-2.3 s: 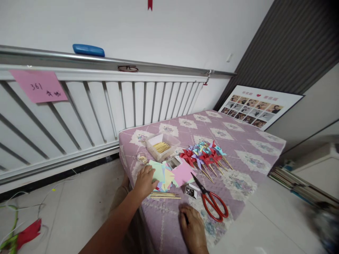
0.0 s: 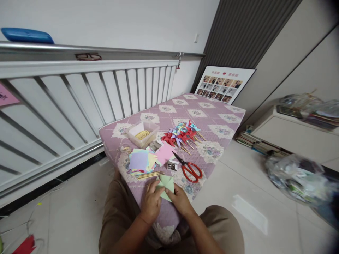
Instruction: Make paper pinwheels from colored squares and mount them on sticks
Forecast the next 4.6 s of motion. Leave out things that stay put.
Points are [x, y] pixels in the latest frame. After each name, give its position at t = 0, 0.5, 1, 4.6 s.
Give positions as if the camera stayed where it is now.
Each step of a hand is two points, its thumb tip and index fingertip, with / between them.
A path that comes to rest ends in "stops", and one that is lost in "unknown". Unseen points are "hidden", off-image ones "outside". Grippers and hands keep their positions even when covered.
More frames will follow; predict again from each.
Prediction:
light green paper square: [165, 187] [169, 184] [171, 180] [160, 187]
red-handled scissors: [186, 167] [186, 167] [186, 167] [173, 224]
left hand: [156, 197]/[165, 187] [153, 181]/[155, 176] [165, 187]/[165, 184] [158, 186]/[159, 184]
right hand: [167, 187]/[164, 184] [172, 184]/[169, 180] [174, 183]/[170, 180] [172, 227]/[168, 232]

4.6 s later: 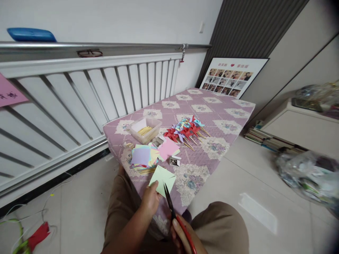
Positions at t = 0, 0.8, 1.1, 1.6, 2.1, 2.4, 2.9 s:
red-handled scissors: [175, 217] [174, 216] [174, 216] [174, 216] [174, 216] [174, 216] [184, 223]
right hand: [172, 220]/[169, 225] [171, 217]/[171, 225] [170, 217]/[171, 225] [170, 218]/[171, 225] [170, 219]/[171, 225] [170, 218]/[170, 224] [187, 232]/[178, 223]

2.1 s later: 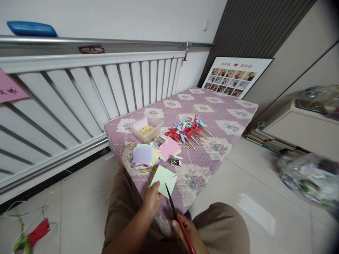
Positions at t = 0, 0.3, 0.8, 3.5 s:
red-handled scissors: [176, 217] [176, 217] [187, 224] hidden
left hand: [160, 181]/[161, 179] [161, 181]/[162, 179] [156, 179]/[156, 175] [155, 179]/[157, 174]
right hand: [172, 220]/[172, 226] [172, 219]/[172, 225] [190, 235]/[180, 224] unknown

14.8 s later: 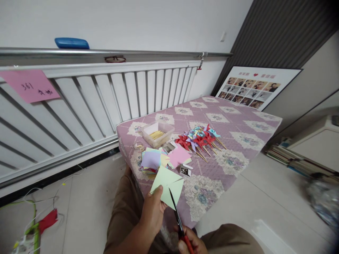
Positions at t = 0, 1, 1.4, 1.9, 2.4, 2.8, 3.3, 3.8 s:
light green paper square: [167, 186] [166, 186] [162, 185] [170, 195] [167, 192] [164, 191] [167, 194] [167, 194]
red-handled scissors: hidden hidden [206, 211] [206, 179] stops
left hand: [165, 185]/[167, 181] [162, 185]/[165, 182] [159, 184]/[159, 180] [167, 190]/[168, 188] [165, 188]/[164, 185] [162, 187]/[162, 184] [165, 192]/[164, 186] [169, 194]/[167, 187]

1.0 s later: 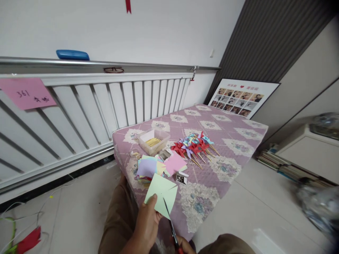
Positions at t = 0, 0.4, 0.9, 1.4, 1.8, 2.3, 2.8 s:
light green paper square: [161, 195] [157, 194] [165, 204] [163, 201] [160, 200] [163, 203] [163, 203]
red-handled scissors: hidden [202, 220] [201, 186] stops
left hand: [158, 193]/[160, 191] [154, 193]/[154, 189] [163, 199]/[164, 197] [160, 197]/[160, 194] [158, 196]/[158, 193] [160, 201]/[160, 195] [165, 203]/[163, 196]

